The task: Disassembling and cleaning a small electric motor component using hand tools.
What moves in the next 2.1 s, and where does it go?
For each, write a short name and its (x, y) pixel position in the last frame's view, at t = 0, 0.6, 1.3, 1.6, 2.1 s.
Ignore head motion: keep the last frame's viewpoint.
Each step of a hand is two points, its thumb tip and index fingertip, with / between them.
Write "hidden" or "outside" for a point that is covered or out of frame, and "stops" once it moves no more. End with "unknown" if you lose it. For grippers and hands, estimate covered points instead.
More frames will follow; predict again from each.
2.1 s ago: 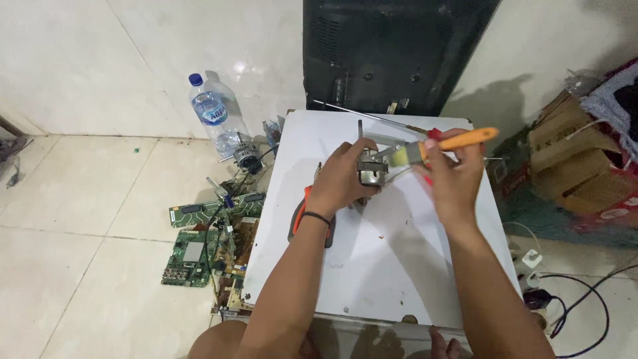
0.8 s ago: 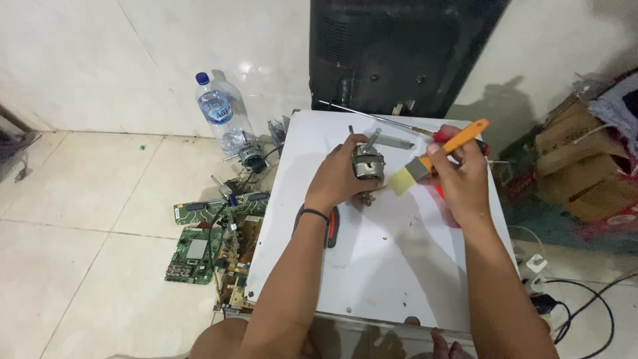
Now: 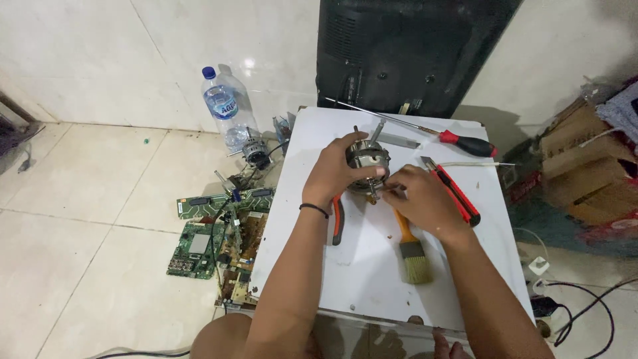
left hand: (386, 175)/(366, 138) (372, 175)/(365, 136) (380, 172)/(367, 127) (380, 173)/(365, 128) (374, 165)/(360, 127)
right hand: (382, 196)/(389, 189) (388, 190)/(398, 184) (441, 170)/(453, 165) (466, 163)/(471, 154) (462, 149)/(460, 136)

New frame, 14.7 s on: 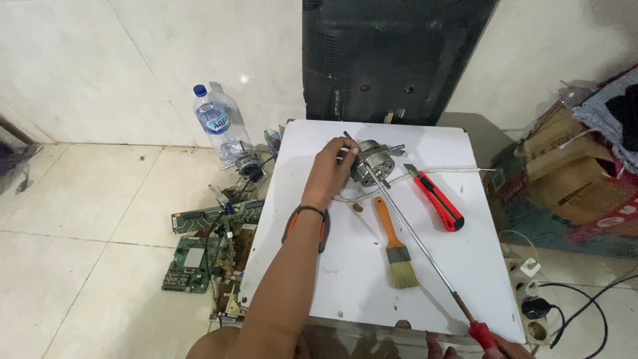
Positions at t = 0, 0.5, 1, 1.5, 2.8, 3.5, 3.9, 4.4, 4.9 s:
small silver electric motor: (370, 163) (370, 163) (373, 163) (377, 162) (374, 159) (390, 157) (402, 160) (395, 158) (385, 150)
long screwdriver with red and black handle: hidden hidden hidden (444, 285) (487, 271) (495, 242) (451, 223) (430, 204) (430, 204)
left hand: (356, 149)/(356, 149) (359, 149)/(358, 149) (361, 149)/(359, 148) (367, 148)/(360, 149) (359, 150)/(352, 153) (376, 147)/(375, 142) (387, 156)/(391, 147) (378, 149)/(381, 144) (376, 143)/(373, 139)

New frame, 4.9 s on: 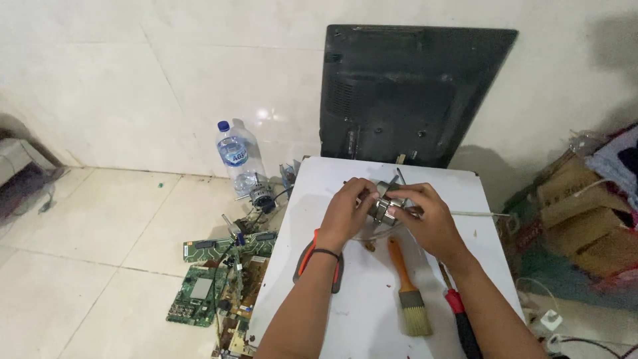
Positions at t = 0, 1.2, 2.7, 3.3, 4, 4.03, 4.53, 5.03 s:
small silver electric motor: (387, 202) (374, 201) (376, 204) (377, 199) (368, 198) (365, 197) (345, 191) (372, 203)
thin metal motor screw: hidden hidden hidden (393, 202) (373, 254) (372, 254) (368, 249) (368, 249)
left hand: (377, 196)/(375, 192) (367, 200)/(366, 190) (375, 212)/(368, 198) (383, 221)/(375, 190) (373, 216)/(358, 187) (370, 214)/(356, 186) (345, 198)/(338, 167) (383, 215)/(369, 180)
right hand: (390, 209)/(390, 194) (385, 207)/(384, 200) (392, 210)/(392, 199) (398, 203)/(399, 194) (379, 260)/(379, 252) (377, 257)/(379, 249) (378, 215)/(386, 188) (387, 217)/(386, 186)

